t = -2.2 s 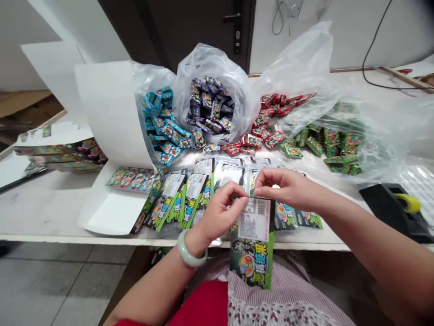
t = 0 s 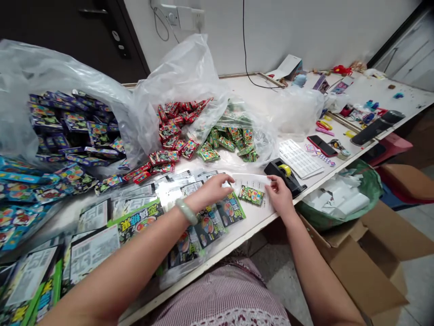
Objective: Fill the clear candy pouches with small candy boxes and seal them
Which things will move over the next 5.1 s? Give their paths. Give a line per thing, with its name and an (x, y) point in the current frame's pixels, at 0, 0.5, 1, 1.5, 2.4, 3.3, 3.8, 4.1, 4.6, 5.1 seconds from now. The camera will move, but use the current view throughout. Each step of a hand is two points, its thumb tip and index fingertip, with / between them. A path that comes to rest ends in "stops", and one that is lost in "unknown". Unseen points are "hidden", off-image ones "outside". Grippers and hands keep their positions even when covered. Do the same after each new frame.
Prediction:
white sheet of oval stickers: (251, 188) (250, 175) (218, 198) (212, 230) (205, 228) (208, 238) (221, 215) (231, 203) (244, 199) (247, 201)
small green candy box: (252, 195) hidden hidden hidden hidden hidden (256, 195) (261, 188) (253, 197) (255, 204)
left hand: (232, 191)/(236, 185) (230, 169)/(229, 165) (202, 188)/(202, 175) (193, 203)/(192, 199) (192, 214)/(195, 216) (192, 213)/(189, 220) (213, 199)/(207, 199) (221, 190)/(217, 189) (237, 188)/(238, 186) (229, 184)/(230, 172)
right hand: (267, 186)/(267, 178) (270, 172)/(272, 165) (239, 187)/(240, 176) (231, 200)/(232, 203) (221, 218)/(222, 213) (220, 218)/(228, 224) (250, 193)/(250, 186) (264, 195)/(263, 192) (257, 205)/(253, 193) (251, 169)/(247, 165)

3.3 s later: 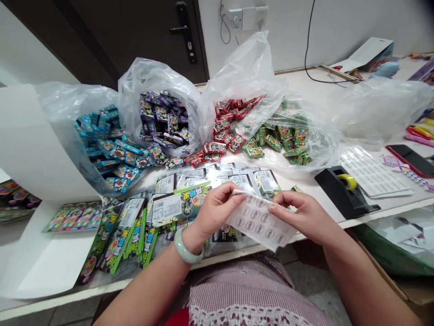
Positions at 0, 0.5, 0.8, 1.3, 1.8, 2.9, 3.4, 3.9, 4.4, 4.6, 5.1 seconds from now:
green and black printed candy pouch: (181, 204) (181, 204) (181, 204) (181, 204) (181, 204) (181, 204) (181, 204) (196, 203) (189, 211) (186, 210) (190, 215)
white sheet of oval stickers: (261, 220) (270, 205) (277, 198) (287, 199) (285, 204) stops
small green candy box: hidden (305, 197) (308, 193) (298, 200) (300, 208) stops
small green candy box: hidden hidden hidden hidden (301, 157) (218, 194) (208, 213) (223, 185) (216, 202) (222, 195) (216, 205)
left hand: (245, 196)/(241, 202) (261, 189)/(255, 188) (267, 184)/(262, 182) (280, 186)/(282, 185) (277, 180)/(279, 168) (205, 197)/(209, 190) (206, 202)/(212, 191) (193, 224)/(193, 188) (188, 232)/(184, 193) (186, 233)/(180, 194) (189, 240)/(185, 198)
right hand: (270, 208)/(276, 216) (299, 194)/(298, 187) (312, 201)/(311, 198) (303, 209)/(299, 196) (303, 169)/(298, 164) (227, 198)/(225, 191) (212, 233)/(200, 193) (223, 202)/(217, 176) (221, 216)/(206, 192) (224, 213)/(208, 187) (220, 219)/(202, 198)

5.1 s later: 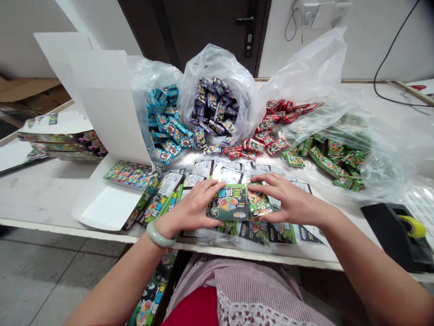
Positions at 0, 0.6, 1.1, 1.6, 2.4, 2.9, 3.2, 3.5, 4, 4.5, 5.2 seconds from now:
green and black printed candy pouch: (225, 202) (225, 197) (212, 192) (204, 186) (224, 191) (221, 193) (221, 193) (219, 194) (223, 199) (217, 192) (186, 186)
small green candy box: (259, 201) (247, 190) hidden hidden hidden hidden hidden hidden hidden hidden hidden
small red candy box: (277, 147) (277, 147) (275, 145) (277, 138) (254, 179) (250, 189) (250, 194) (250, 196) (248, 195) hidden hidden
left hand: (223, 225)/(228, 185) (226, 218)/(225, 180) (213, 206)/(209, 173) (208, 200)/(201, 166) (218, 207)/(219, 171) (221, 214)/(219, 174) (218, 214)/(216, 175) (216, 216)/(217, 177) (220, 222)/(221, 179) (215, 211)/(211, 173) (186, 201)/(172, 166)
right hand: (260, 216)/(247, 191) (247, 212)/(246, 184) (272, 146)/(281, 138) (266, 152)/(269, 152) (260, 195)/(249, 164) (255, 204)/(242, 176) (256, 212)/(244, 184) (257, 213)/(244, 185) (255, 211)/(240, 184) (240, 188)/(232, 174) (215, 128)/(217, 135)

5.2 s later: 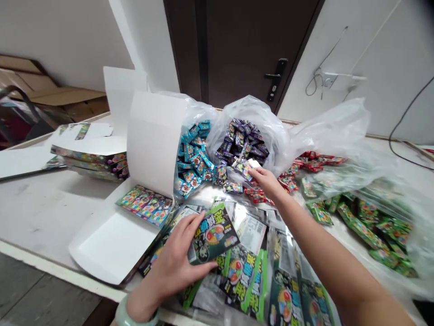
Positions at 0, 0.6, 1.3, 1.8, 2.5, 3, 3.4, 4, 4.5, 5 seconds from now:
green and black printed candy pouch: (212, 235) (220, 244) (234, 248) (239, 248) (198, 243) (211, 236) (227, 248) (249, 258) (256, 263) (296, 304)
small purple candy box: (245, 168) (273, 233) (280, 236) hidden hidden hidden hidden hidden hidden hidden
small blue candy box: hidden hidden hidden hidden (206, 156) (259, 208) (277, 249) (294, 264) (284, 263) (292, 243)
left hand: (212, 258)/(206, 214) (220, 269)/(217, 223) (228, 273)/(232, 225) (233, 277)/(237, 225) (200, 272)/(190, 220) (212, 259)/(207, 216) (228, 270)/(226, 224) (239, 284)/(247, 233) (248, 290)/(252, 237) (278, 279)/(269, 247)
right hand: (248, 169)/(247, 176) (285, 235)/(275, 231) (284, 256)/(279, 224) (267, 272)/(261, 223) (204, 165)/(205, 161) (266, 216)/(263, 211) (290, 249)/(275, 236) (301, 287)/(284, 250) (284, 296)/(276, 238) (305, 263)/(296, 246)

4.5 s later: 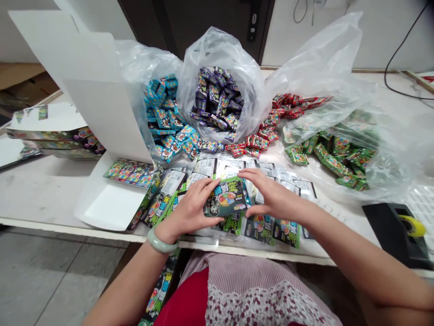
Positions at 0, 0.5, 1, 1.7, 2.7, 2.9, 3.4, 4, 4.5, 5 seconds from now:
green and black printed candy pouch: (224, 198) (250, 222) (237, 243) (244, 234) (239, 235) (238, 235) (286, 231) (289, 231) (263, 237) (247, 236)
small blue candy box: (246, 194) (249, 175) (247, 185) (245, 197) (244, 206) (242, 205) hidden hidden hidden hidden
left hand: (222, 218)/(222, 181) (241, 205)/(235, 185) (237, 223)/(230, 195) (235, 217)/(234, 196) (235, 204)/(235, 208) (236, 212)/(238, 208) (238, 197)/(238, 197) (241, 196)/(243, 194) (249, 204)/(249, 206) (253, 205)/(247, 203)
right hand: (247, 215)/(238, 176) (258, 188)/(251, 177) (240, 208)/(234, 204) (263, 206)/(259, 196) (253, 207)/(254, 211) (257, 211)/(255, 209) (313, 201)/(308, 192) (364, 220)/(365, 225) (260, 201)/(263, 206) (250, 198)/(257, 203)

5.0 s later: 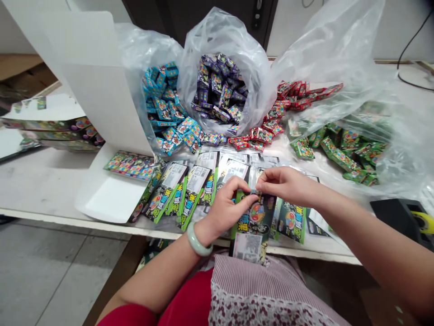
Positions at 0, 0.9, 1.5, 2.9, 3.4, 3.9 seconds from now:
green and black printed candy pouch: (253, 227) (95, 172) (113, 159) stops
green and black printed candy pouch: (264, 201) (264, 201) (264, 201) (266, 210) (253, 164) (238, 168)
left hand: (257, 197)/(251, 195) (93, 177)/(100, 163) (171, 177)/(168, 164) (267, 200)/(261, 206) (248, 171)/(253, 155) (231, 156)/(231, 151)
right hand: (254, 190)/(261, 195) (258, 191)/(257, 191) (257, 174)/(253, 170) (288, 171)/(288, 173) (280, 166)/(266, 167) (260, 177)/(255, 144)

